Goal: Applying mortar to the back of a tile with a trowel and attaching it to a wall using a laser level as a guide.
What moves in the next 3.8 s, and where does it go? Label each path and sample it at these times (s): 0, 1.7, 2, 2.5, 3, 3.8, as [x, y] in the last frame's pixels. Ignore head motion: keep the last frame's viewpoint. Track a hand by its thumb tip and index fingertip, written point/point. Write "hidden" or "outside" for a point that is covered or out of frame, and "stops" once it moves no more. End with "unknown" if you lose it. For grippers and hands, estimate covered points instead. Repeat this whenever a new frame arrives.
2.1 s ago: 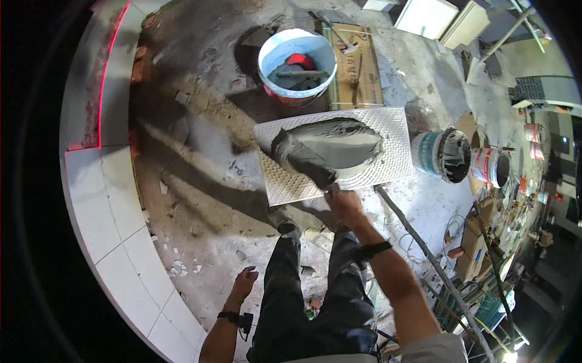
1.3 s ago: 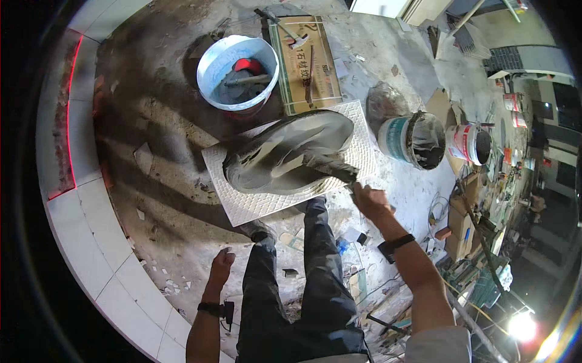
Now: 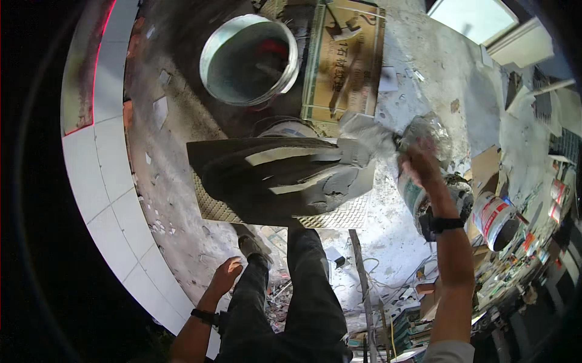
metal trowel with wooden handle: [382, 139] [186, 149] [238, 200] [214, 200] [198, 190] [197, 181]
left hand: [240, 269]/[239, 260] [176, 250]/[178, 245] [182, 241]/[185, 236] [178, 249]/[182, 244] [185, 248]/[190, 244] [179, 249]/[183, 245]
right hand: [404, 159]/[409, 159] [196, 152]/[200, 164] [245, 217]/[242, 230] [213, 213]/[225, 218] [203, 204]/[206, 213] [197, 204]/[207, 201]

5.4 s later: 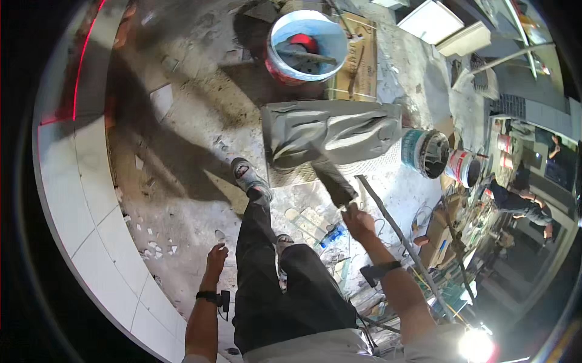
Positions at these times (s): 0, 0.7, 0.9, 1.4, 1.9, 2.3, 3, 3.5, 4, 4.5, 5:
metal trowel with wooden handle: [341, 192] [320, 163] [343, 159] [399, 154] [372, 175] [311, 187] [396, 182] [407, 167] [387, 181] [306, 190] [299, 172]
left hand: [226, 248]/[226, 244] [249, 229]/[246, 224] [252, 232]/[248, 227] [282, 237]/[276, 231] [285, 247]/[279, 240] [259, 278]/[255, 273] [265, 265]/[262, 260] [304, 247]/[297, 241] [305, 240]/[297, 234] [250, 273]/[246, 269] [246, 282]/[243, 278]
right hand: [346, 212]/[351, 208] [321, 182]/[320, 185] [349, 176]/[356, 173] [401, 167]/[402, 169] [383, 184]/[377, 191] [321, 196]/[320, 204] [398, 193]/[400, 191] [418, 172]/[417, 177] [394, 190]/[392, 198] [323, 197]/[321, 204] [301, 194]/[307, 185]

